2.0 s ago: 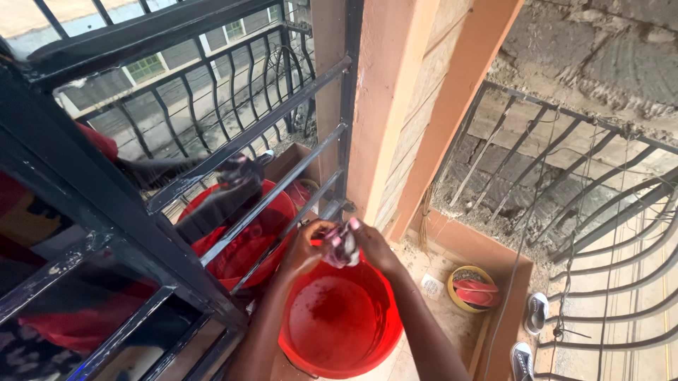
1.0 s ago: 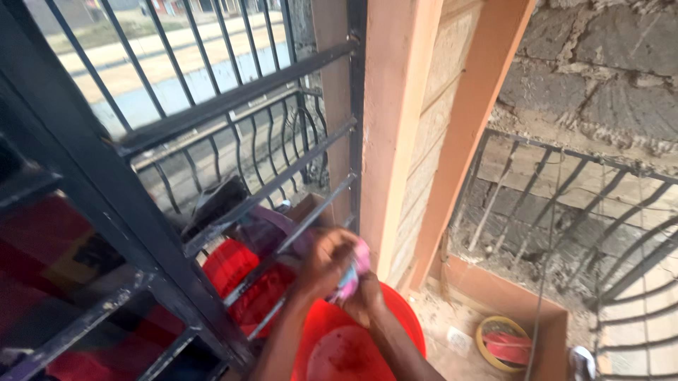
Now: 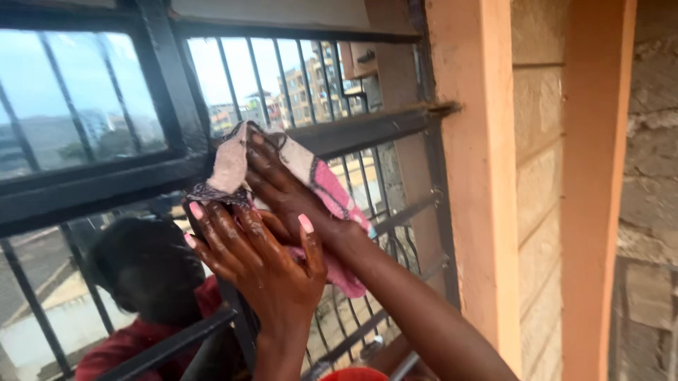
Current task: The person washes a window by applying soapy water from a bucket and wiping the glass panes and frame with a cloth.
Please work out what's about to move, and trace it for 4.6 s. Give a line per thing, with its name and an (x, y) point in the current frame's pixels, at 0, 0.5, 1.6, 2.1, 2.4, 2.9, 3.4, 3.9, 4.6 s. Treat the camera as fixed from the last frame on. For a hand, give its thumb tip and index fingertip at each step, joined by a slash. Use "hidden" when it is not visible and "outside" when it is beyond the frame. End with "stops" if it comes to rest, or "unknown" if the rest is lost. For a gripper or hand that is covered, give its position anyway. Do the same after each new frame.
pink patterned cloth: (302, 185) (366, 170) (278, 145) (278, 134) (293, 102) (237, 44) (285, 77) (334, 47) (371, 44)
left hand: (306, 225)/(243, 204) (279, 181)/(233, 140) (263, 86)/(211, 39) (267, 89)/(188, 22) (263, 87)/(170, 24) (239, 86)/(136, 32) (262, 81)/(195, 18) (282, 72)/(219, 8) (361, 76)/outside
right hand: (245, 211)/(236, 163) (350, 92)/(367, 81) (234, 69)/(230, 48) (194, 93)/(176, 36) (242, 14)/(243, 3) (158, 18)/(164, 9) outside outside (367, 14)/outside

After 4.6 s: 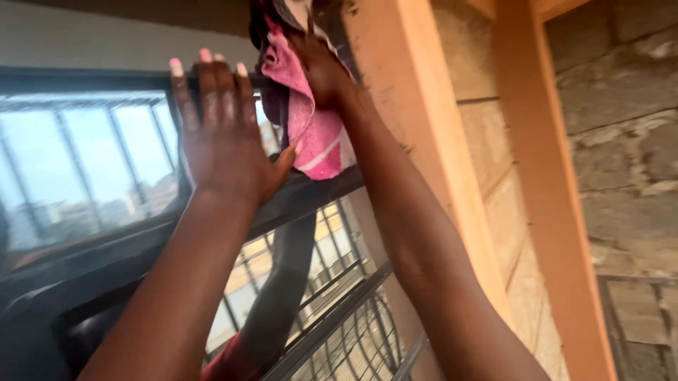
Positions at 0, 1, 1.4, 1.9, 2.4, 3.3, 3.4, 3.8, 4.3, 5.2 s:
pink patterned cloth: (305, 106) (323, 103) (321, 127) (311, 129) (247, 212) (191, 353) (189, 357) (196, 376) (221, 341) (328, 226)
left hand: (294, 141)/(236, 58) (290, 149)/(233, 63) (300, 144)/(254, 66) (257, 114)/(194, 61) (147, 150)/(93, 112) (204, 335)/(181, 269) (203, 333)/(165, 260) (175, 286)/(172, 236) (205, 343)/(193, 279) (334, 230)/(319, 190)
right hand: (295, 79)/(274, 35) (302, 78)/(313, 44) (303, 101)/(323, 64) (278, 109)/(317, 68) (192, 154)/(193, 103) (148, 362)/(121, 304) (155, 362)/(123, 309) (221, 365)/(205, 309) (206, 306)/(193, 250) (331, 198)/(320, 174)

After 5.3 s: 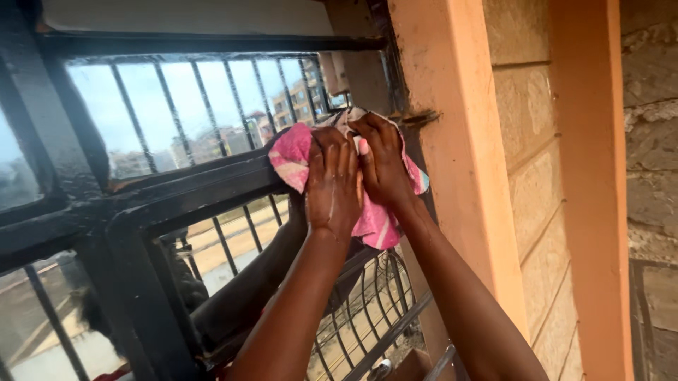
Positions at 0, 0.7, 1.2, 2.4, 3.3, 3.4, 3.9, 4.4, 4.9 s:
pink patterned cloth: (355, 175) (366, 163) (364, 186) (276, 328) (406, 228) (393, 236) (261, 346) outside (369, 354)
left hand: (362, 175)/(350, 137) (368, 153)/(363, 107) (378, 177)/(375, 128) (312, 355)/(271, 331) (410, 272)/(413, 237) (399, 279)/(396, 249) (283, 374)/(266, 337) outside/(284, 380) outside/(368, 357)
right hand: (363, 145)/(355, 123) (367, 148)/(371, 113) (364, 174)/(378, 136) (307, 337)/(295, 318) (419, 233)/(425, 209) (407, 241)/(413, 216) (269, 352)/(261, 321) outside (364, 342)/(371, 317)

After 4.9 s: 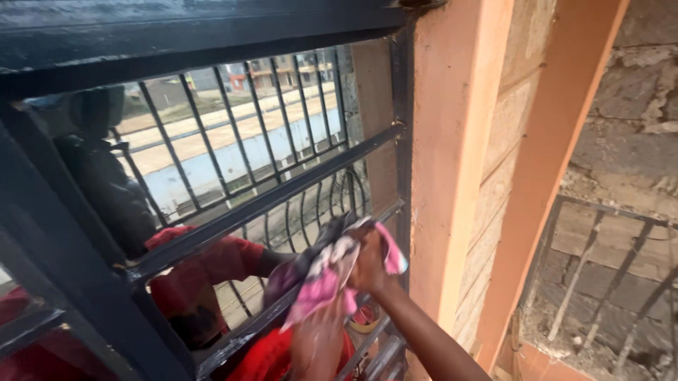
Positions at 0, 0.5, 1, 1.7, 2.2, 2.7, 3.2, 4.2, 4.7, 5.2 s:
pink patterned cloth: (337, 270) (380, 226) (282, 324) (338, 278) (385, 231) (343, 305) outside (312, 348) outside (159, 342)
left hand: (335, 302)/(335, 273) (368, 268)/(375, 240) (274, 325)/(284, 278) (305, 290)/(326, 266) (361, 256)/(373, 224) (324, 338)/(327, 312) outside outside/(286, 375) outside outside/(147, 364)
right hand: (334, 259)/(343, 237) (386, 217)/(388, 201) (301, 287)/(297, 271) (342, 255)/(352, 241) (388, 234)/(406, 207) (338, 315)/(359, 291) outside/(311, 362) (327, 334)/(346, 309) outside (152, 358)/(137, 308)

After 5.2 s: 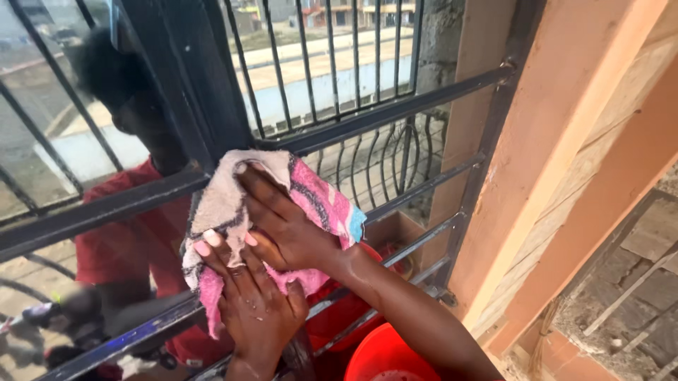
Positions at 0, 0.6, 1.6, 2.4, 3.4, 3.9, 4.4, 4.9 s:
pink patterned cloth: (254, 228) (210, 108) (154, 50) (145, 55) outside outside (202, 62) (205, 66)
left hand: (291, 276)/(242, 243) (261, 174)/(171, 96) (115, 23)/outside (170, 116)/(83, 20) outside outside (192, 64)/outside (198, 51)/outside
right hand: (250, 238)/(242, 194) (184, 87)/(159, 1) outside (132, 19)/outside outside outside outside outside

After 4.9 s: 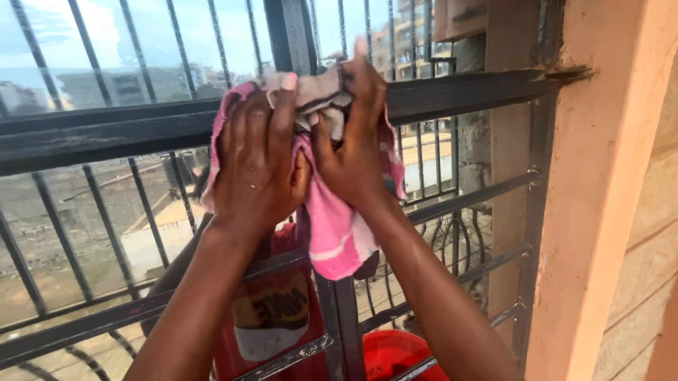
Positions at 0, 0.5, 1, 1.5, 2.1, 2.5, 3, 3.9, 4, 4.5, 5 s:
pink patterned cloth: (309, 164) (316, 217) (333, 291) (337, 296) (328, 295) (322, 298) (329, 284) (334, 313) (332, 323) (343, 366) (339, 366)
left hand: (301, 153)/(286, 88) (314, 223)/(303, 163) (331, 307)/(326, 254) (319, 315)/(318, 266) (322, 316)/(313, 268) (292, 315)/(298, 273) (321, 299)/(310, 245) (322, 328)/(319, 280) (324, 343)/(318, 294) outside/(323, 352) (341, 372)/(324, 342)
right hand: (316, 114)/(364, 47) (329, 184)/(352, 150) (343, 263)/(357, 227) (358, 263)/(402, 217) (348, 265)/(372, 236) (337, 265)/(375, 244) (351, 247)/(386, 223) (343, 289)/(370, 268) (345, 304)/(365, 281) (354, 354)/(361, 330) (348, 361)/(369, 326)

